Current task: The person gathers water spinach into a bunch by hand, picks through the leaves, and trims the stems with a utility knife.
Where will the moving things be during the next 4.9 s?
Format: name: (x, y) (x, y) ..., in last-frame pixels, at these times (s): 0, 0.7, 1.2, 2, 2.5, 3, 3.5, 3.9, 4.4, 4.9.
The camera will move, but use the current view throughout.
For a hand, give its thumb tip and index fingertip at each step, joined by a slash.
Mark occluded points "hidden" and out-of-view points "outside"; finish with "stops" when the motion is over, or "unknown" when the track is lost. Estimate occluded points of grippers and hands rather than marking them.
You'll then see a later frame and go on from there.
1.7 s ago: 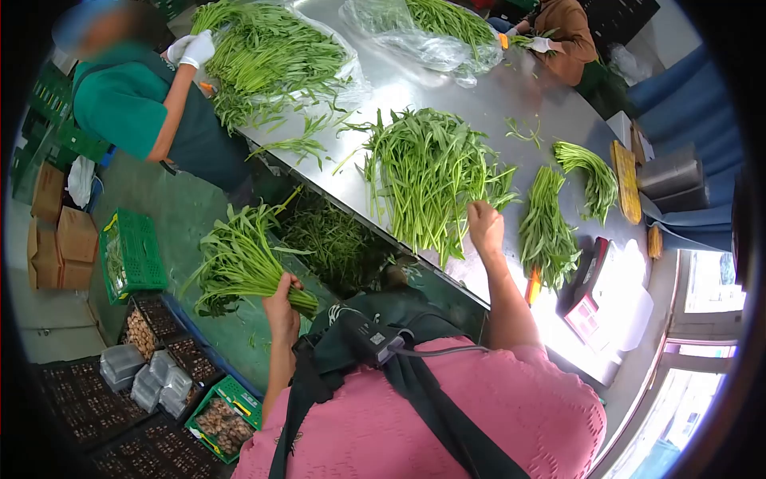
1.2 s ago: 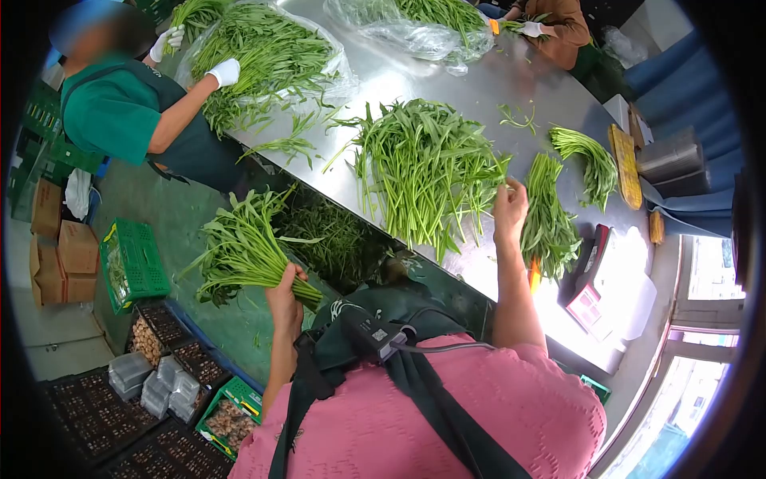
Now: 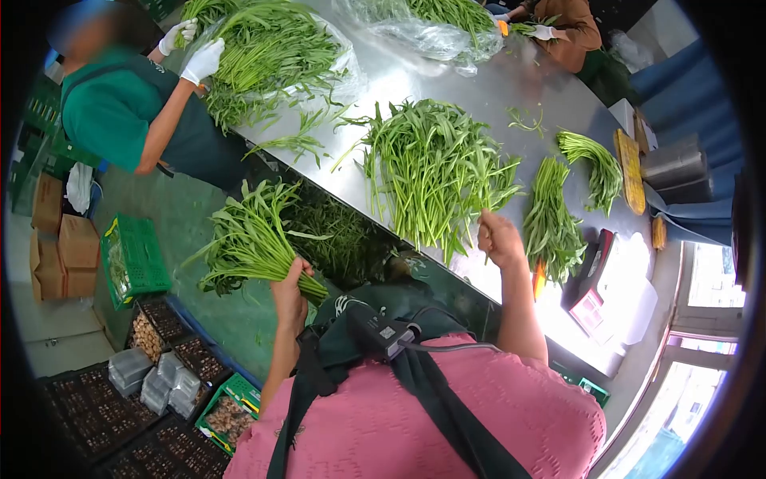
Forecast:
large bunch of water spinach: (257, 245) (261, 246) (257, 249) (201, 294) (215, 240) (202, 246) (187, 262) (214, 252) (164, 269) (193, 257)
handful of water spinach stalks: (493, 192) (481, 184) (499, 139) (288, 187) (284, 221) (270, 256) (252, 274) (265, 264) (231, 277) (255, 245)
left hand: (298, 260)/(297, 260) (302, 263)/(301, 263) (300, 262)/(299, 262) (237, 284)/(236, 284) (249, 260)/(254, 244) (229, 259)/(230, 248) (228, 296)/(230, 280) (259, 323)/(259, 301) (192, 293)/(193, 279) (202, 256)/(204, 251)
right hand: (482, 214)/(477, 221) (450, 204)/(464, 199) (483, 178)/(493, 167) (321, 220)/(325, 225) (316, 253)/(314, 245) (326, 263)/(333, 262) (320, 239)/(316, 210) (295, 306)/(288, 294) (336, 271)/(345, 261) (276, 270)/(282, 260)

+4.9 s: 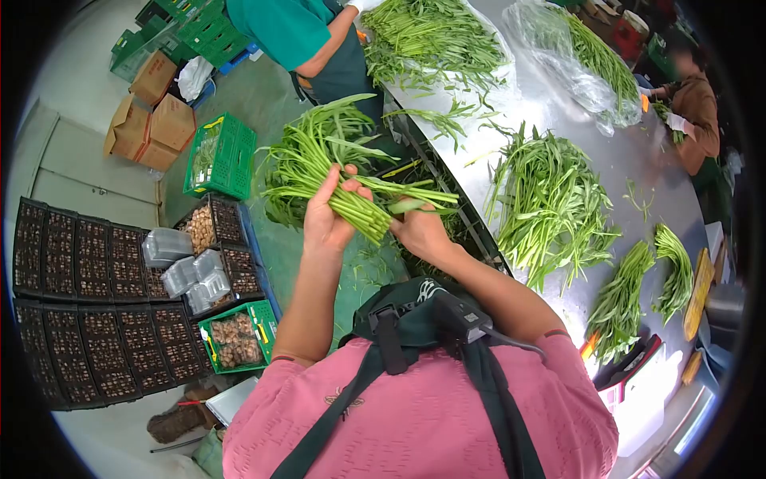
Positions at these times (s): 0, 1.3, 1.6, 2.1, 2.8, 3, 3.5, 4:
large bunch of water spinach: (321, 168) (287, 191) (301, 197) (327, 201) (378, 193) (383, 191) (363, 192) (373, 195)
handful of water spinach stalks: (383, 187) (437, 182) (438, 201) (446, 186) hidden hidden hidden hidden
left hand: (330, 171)/(335, 167) (322, 190)/(325, 188) (328, 200)/(330, 199) (361, 216)/(363, 215) (398, 234)/(412, 221) (387, 233)/(404, 221) (350, 220)/(366, 207) (371, 231)/(385, 211)
right hand: (386, 219)/(396, 213) (428, 246)/(427, 256) (439, 234)/(433, 243) (439, 230)/(434, 237) (396, 225)/(411, 241) (389, 236)/(403, 239) (425, 194)/(428, 189) (413, 173)/(419, 174)

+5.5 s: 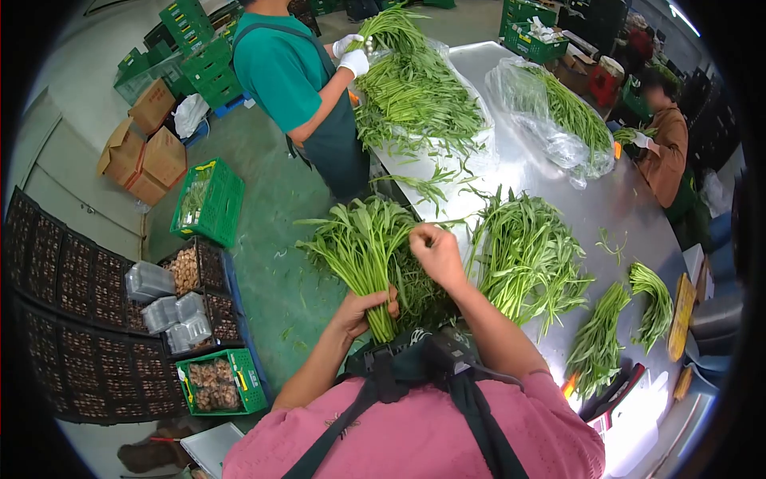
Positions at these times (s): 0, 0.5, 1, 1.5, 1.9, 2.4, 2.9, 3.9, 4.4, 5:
large bunch of water spinach: (363, 255) (369, 282) (375, 259) (379, 259) (380, 256) (369, 255) (368, 243) (372, 248) (374, 255) (363, 250)
thin water spinach stalk: hidden hidden hidden hidden (575, 287) (532, 241) (406, 244) hidden hidden hidden
left hand: (386, 295)/(389, 283) (374, 296)/(384, 294) (376, 279)/(384, 273) (376, 277)/(383, 271) (376, 274)/(383, 268) (384, 272)/(392, 274) (412, 268)/(412, 260) (413, 279)/(409, 265) (413, 281)/(409, 268) (403, 272)/(398, 263)
right hand: (413, 239)/(412, 237) (423, 315)/(421, 301) (524, 272)/(530, 266) (545, 296)/(543, 294) (561, 309)/(563, 302) (515, 278)/(508, 281) (424, 287)/(429, 285) (427, 269)/(429, 256) (413, 254)/(414, 251) (413, 313)/(421, 303)

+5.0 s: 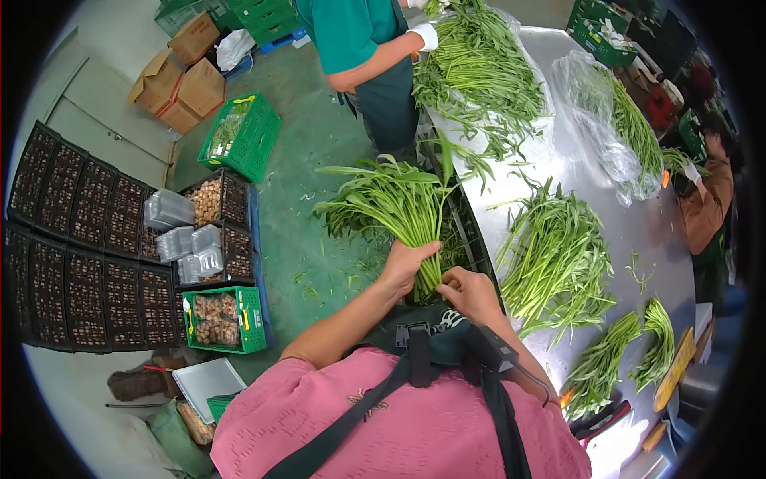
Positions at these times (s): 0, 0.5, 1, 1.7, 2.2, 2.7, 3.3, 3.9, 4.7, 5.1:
large bunch of water spinach: (401, 213) (412, 213) (413, 215) (430, 217) (419, 213) (425, 204) (429, 218) (386, 212) (366, 211) (382, 215)
leafy water spinach sprig: hidden hidden hidden hidden (594, 269) (533, 212) (468, 207) hidden hidden hidden
left hand: (438, 246)/(435, 235) (443, 266)/(446, 256) (444, 270)/(445, 266) (441, 253)/(444, 250) (441, 256)/(443, 251) (462, 250)/(468, 251) (460, 268)/(463, 257) (430, 240)/(435, 234) (410, 237)/(412, 241) (414, 238)/(415, 241)
right hand: (439, 291)/(449, 283) (465, 272)/(463, 266) (446, 293)/(447, 286) (553, 283)/(553, 285) (573, 280)/(573, 282) (522, 258)/(521, 256) (468, 246)/(470, 246) (461, 255)/(463, 253) (540, 275)/(548, 265) (532, 305)/(535, 306)

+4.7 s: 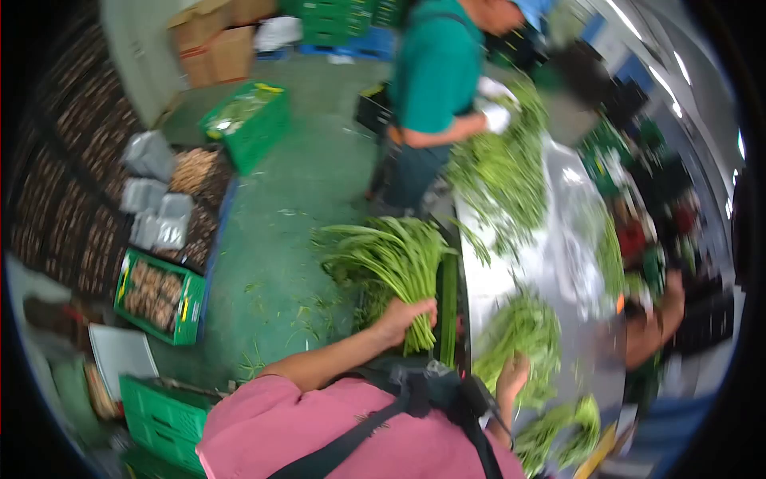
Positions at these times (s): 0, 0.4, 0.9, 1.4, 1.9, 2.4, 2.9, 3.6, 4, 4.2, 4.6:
large bunch of water spinach: (397, 266) (416, 275) (426, 285) (437, 290) (435, 290) (428, 288) (436, 289) (452, 290) (453, 291) (450, 291) (445, 293)
leafy water spinach stalk: hidden hidden hidden hidden hidden (548, 370) (555, 337) (483, 304) hidden hidden hidden
left hand: (432, 303)/(431, 306) (436, 305)/(434, 307) (444, 315)/(441, 318) (451, 320)/(447, 323) (447, 322)/(445, 325) (443, 318)/(440, 321) (448, 322)/(443, 326) (465, 340)/(466, 333) (462, 346)/(467, 335) (461, 344)/(465, 330) (456, 335)/(456, 327)
right hand: (509, 358)/(517, 351) (495, 382)/(496, 383) (517, 366)/(517, 367) (537, 390)/(536, 387) (522, 362)/(531, 362) (535, 380)/(533, 381) (539, 367)/(546, 362) (471, 335)/(473, 334) (463, 328)/(461, 331) (464, 328)/(462, 331) (472, 330)/(471, 335)

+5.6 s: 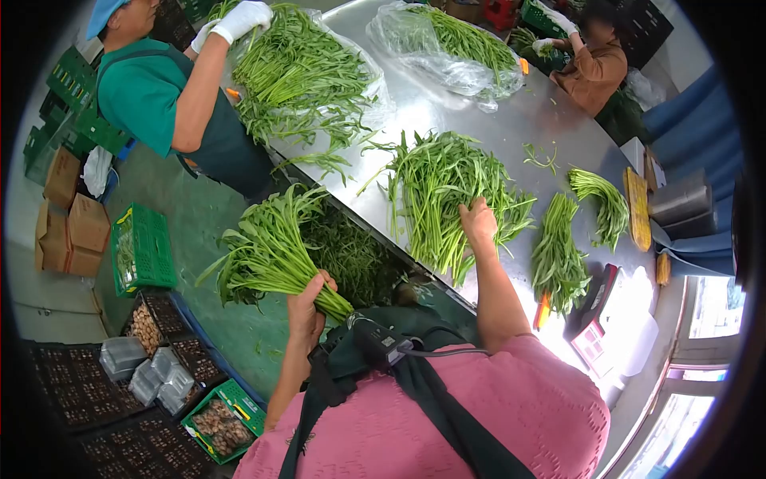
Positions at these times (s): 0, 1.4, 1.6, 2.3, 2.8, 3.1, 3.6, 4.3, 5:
large bunch of water spinach: (275, 254) (282, 250) (282, 253) (297, 241) (295, 243) (279, 247) (278, 254) (288, 254) (286, 259)
long water spinach stalk: (476, 186) (462, 167) (407, 190) (345, 225) (336, 241) hidden hidden hidden hidden
single water spinach stalk: hidden hidden hidden hidden hidden (384, 199) (370, 214) (328, 241) hidden
left hand: (320, 275)/(321, 275) (329, 271)/(328, 267) (332, 271)/(328, 263) (346, 276)/(343, 259) (341, 269)/(338, 258) (327, 267)/(324, 258) (327, 269)/(323, 259) (344, 279)/(334, 262) (327, 268)/(336, 264)
right hand: (461, 207)/(475, 207) (474, 210)/(459, 219) (431, 226)/(417, 235) (353, 255)/(353, 255) (351, 266)/(356, 264) (372, 273)/(380, 265) (370, 263)/(367, 261) (358, 291)/(358, 284) (342, 300)/(344, 270)

